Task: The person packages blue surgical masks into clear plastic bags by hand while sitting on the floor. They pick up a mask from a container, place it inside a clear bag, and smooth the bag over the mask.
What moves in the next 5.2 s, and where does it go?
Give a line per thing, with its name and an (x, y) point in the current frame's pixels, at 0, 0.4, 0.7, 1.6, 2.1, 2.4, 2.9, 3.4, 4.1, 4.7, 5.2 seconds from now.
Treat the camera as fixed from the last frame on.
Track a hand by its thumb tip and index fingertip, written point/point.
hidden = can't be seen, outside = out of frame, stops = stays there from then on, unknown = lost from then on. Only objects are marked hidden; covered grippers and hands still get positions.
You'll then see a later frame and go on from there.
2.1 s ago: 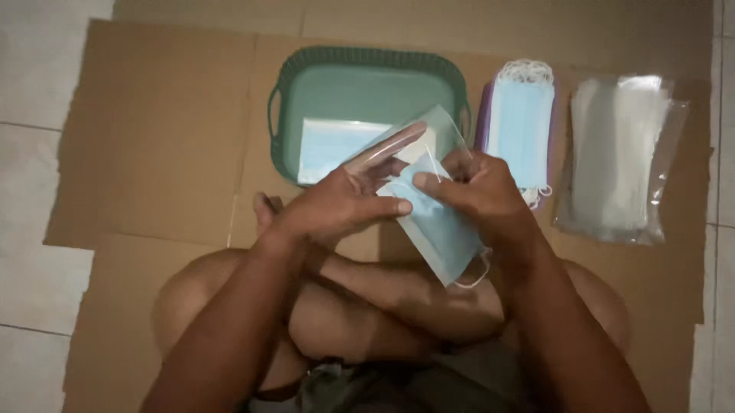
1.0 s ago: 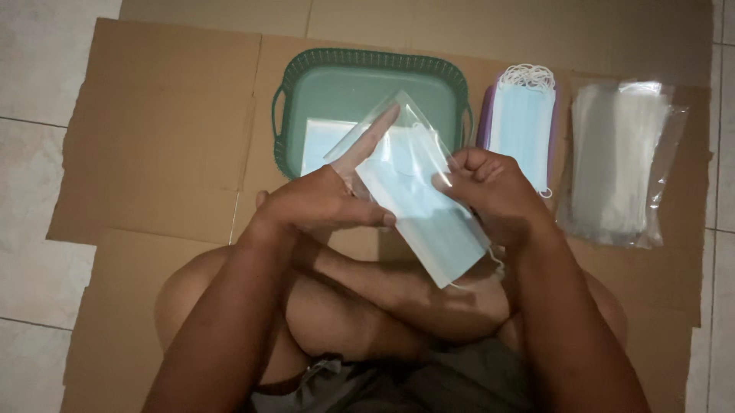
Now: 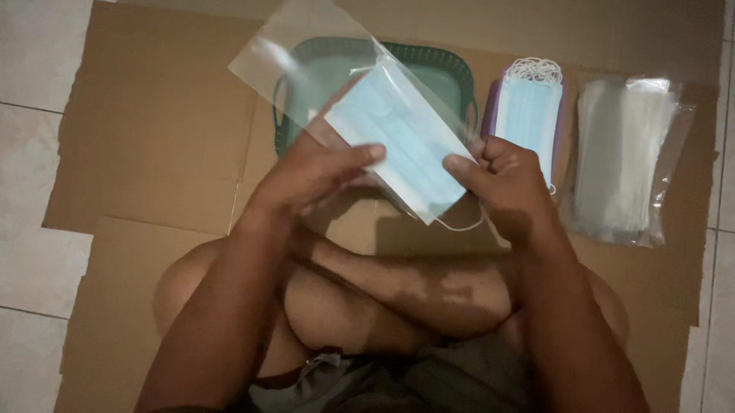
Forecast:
blue surgical mask: (399, 142) (373, 113) (377, 112) (386, 120) (387, 128) (380, 122) (374, 118) (392, 130) (393, 132) (380, 126) (365, 116)
clear plastic bag: (356, 106) (327, 93) (331, 90) (338, 100) (347, 106) (338, 102) (336, 98) (361, 105) (361, 110) (363, 116) (354, 111)
left hand: (383, 154)/(367, 72) (386, 146)/(374, 120) (397, 149)/(388, 124) (404, 147)/(400, 174) (401, 164)/(402, 171) (421, 149)/(415, 161) (406, 152)/(387, 124) (425, 173)/(426, 138) (410, 165)/(407, 141) (372, 126)/(377, 91) (355, 122)/(365, 96)
right hand: (451, 161)/(452, 162) (466, 154)/(477, 145) (443, 158)/(442, 144) (437, 155)/(455, 144) (424, 149)/(447, 144) (437, 176)/(439, 143) (476, 148)/(480, 129) (440, 157)/(440, 154) (436, 163)/(435, 151) (407, 160)/(419, 157) (416, 191)/(419, 171)

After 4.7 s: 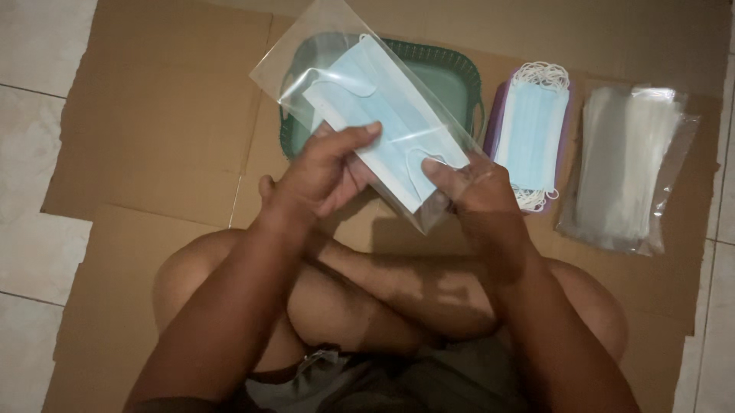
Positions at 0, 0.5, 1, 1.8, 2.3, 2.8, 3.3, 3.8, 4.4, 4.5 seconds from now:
blue surgical mask: (387, 123) (372, 112) (351, 122) (339, 110) (339, 91) (338, 93) (341, 96) (407, 118) stops
clear plastic bag: (371, 112) (362, 107) (347, 122) (352, 126) (342, 105) (354, 118) (362, 121) (415, 147) (408, 146) (408, 146)
left hand: (379, 122)/(385, 88) (362, 119)/(372, 92) (372, 119)/(394, 96) (347, 124)/(382, 72) (349, 124)/(382, 97) (374, 146)/(401, 95) (361, 128)/(400, 97) (416, 160)/(426, 136) (388, 137)/(390, 133) (386, 139)/(390, 133)
right hand: (413, 158)/(424, 156) (421, 190)/(425, 169) (401, 194)/(395, 178) (391, 207)/(380, 165) (385, 201)/(390, 164) (388, 191)/(376, 174) (428, 231)/(416, 196) (436, 160)/(443, 180) (248, 126)/(274, 114) (246, 128)/(271, 118)

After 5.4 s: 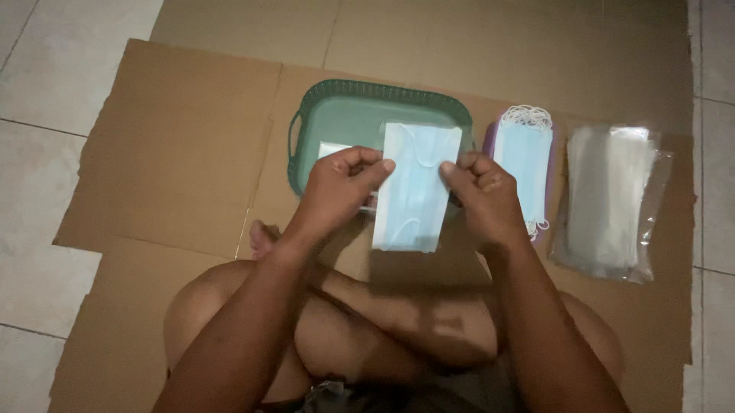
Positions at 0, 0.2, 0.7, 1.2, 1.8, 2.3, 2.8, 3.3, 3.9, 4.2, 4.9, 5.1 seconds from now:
blue surgical mask: (416, 187) (410, 197) (404, 208) (398, 195) (407, 189) (413, 201) (414, 220) (411, 209) (405, 222) (425, 204) (419, 248) (414, 236)
clear plastic bag: (413, 201) (408, 206) (402, 215) (400, 202) (407, 189) (417, 185) (415, 209) (411, 190) (408, 222) (434, 205) (419, 251) (412, 242)
left hand: (390, 165)/(387, 163) (391, 166)/(386, 157) (399, 162)/(401, 156) (396, 172)/(391, 159) (411, 202)/(414, 152) (404, 176)/(398, 153) (414, 179)/(415, 173) (402, 166)/(403, 157) (391, 197)/(390, 206) (372, 183)/(374, 181) (430, 188)/(434, 183) (413, 174)/(417, 172)
right hand: (441, 164)/(447, 171) (429, 158)/(441, 164) (424, 154)/(421, 160) (409, 190)/(405, 192) (437, 190)/(425, 184) (449, 164)/(449, 170) (430, 178)/(427, 177) (434, 175)/(434, 181) (417, 210)/(418, 209) (478, 185)/(475, 176) (442, 206)/(439, 211) (442, 187)/(438, 192)

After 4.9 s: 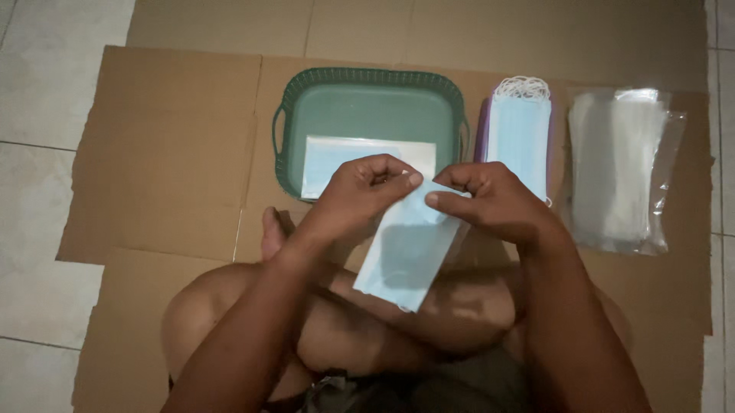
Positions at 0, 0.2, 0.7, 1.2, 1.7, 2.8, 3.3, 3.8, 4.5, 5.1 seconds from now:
blue surgical mask: (411, 242) (405, 229) (411, 220) (376, 184) (368, 157) (407, 211) (376, 198) (411, 185) (417, 208) (415, 225)
clear plastic bag: (411, 244) (403, 236) (415, 232) (391, 197) (374, 171) (409, 222) (386, 205) (411, 185) (419, 193) (414, 204)
left hand: (416, 179)/(421, 173) (398, 166)/(402, 162) (398, 157)/(366, 111) (332, 120)/(334, 123) (355, 151)/(342, 137) (379, 166)/(381, 158) (345, 139)/(343, 147) (409, 188)/(418, 165) (394, 170)/(400, 164) (393, 173)/(398, 167)
right hand: (433, 196)/(430, 201) (432, 176)/(428, 181) (424, 183)/(425, 181) (430, 203)/(427, 207) (379, 220)/(382, 215) (423, 174)/(422, 199) (424, 193)/(417, 198) (411, 200)/(413, 179) (432, 177)/(444, 162) (438, 166)/(428, 165)

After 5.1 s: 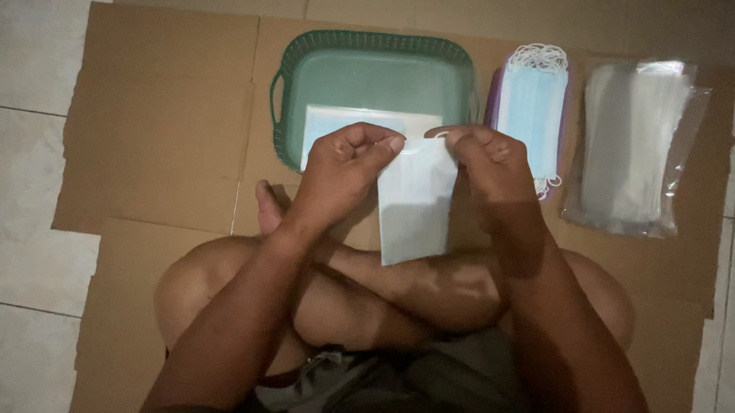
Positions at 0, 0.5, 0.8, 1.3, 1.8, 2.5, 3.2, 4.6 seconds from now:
blue surgical mask: (416, 200) (415, 194) (425, 182) (412, 174) (413, 174) (360, 121) (409, 190) (416, 193)
clear plastic bag: (416, 178) (413, 162) (416, 169) (405, 174) (401, 174) (350, 85) (409, 177) (416, 181)
left hand: (394, 144)/(400, 138) (392, 135)/(400, 130) (391, 139)/(330, 51) (360, 147)/(350, 162) (345, 143)/(343, 148) (338, 108)/(339, 87) (411, 158)/(418, 144) (404, 144)/(409, 138)
right hand: (443, 137)/(432, 136) (452, 119)/(426, 133) (436, 148)/(442, 157) (460, 163)/(459, 164) (487, 152)/(480, 144) (369, 193)/(379, 160) (442, 145)/(438, 144) (429, 148)/(439, 146)

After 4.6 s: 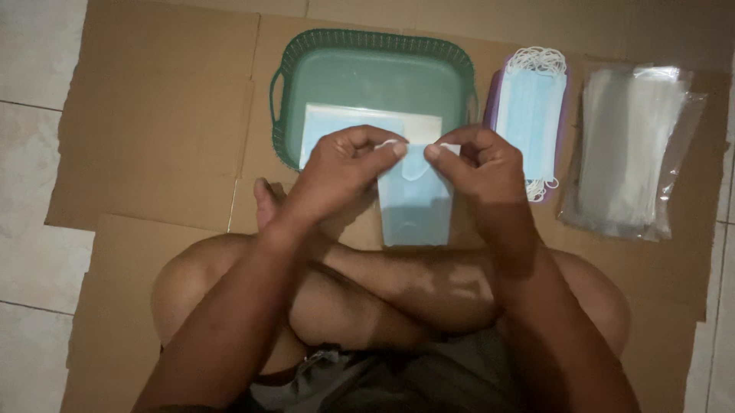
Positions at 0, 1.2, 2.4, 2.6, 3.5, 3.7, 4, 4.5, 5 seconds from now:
blue surgical mask: (416, 194) (409, 173) (408, 185) (403, 198) (375, 121) (363, 141) stops
clear plastic bag: (416, 181) (421, 173) (410, 199) (408, 208) (397, 121) (380, 143) (377, 145) stops
left hand: (405, 144)/(410, 138) (360, 150)/(354, 157) (388, 121)/(377, 105) (405, 140)/(405, 138) (322, 95)/(313, 92) (323, 116)/(317, 101) (332, 134)/(301, 95) (358, 144)/(348, 106) (391, 199)/(391, 161)
right hand: (429, 149)/(439, 147) (467, 157)/(469, 161) (431, 148)/(431, 160) (409, 165)/(406, 175) (459, 129)/(479, 101) (434, 148)/(450, 115) (410, 170)/(424, 141) (468, 136)/(480, 115) (502, 154)/(510, 152)

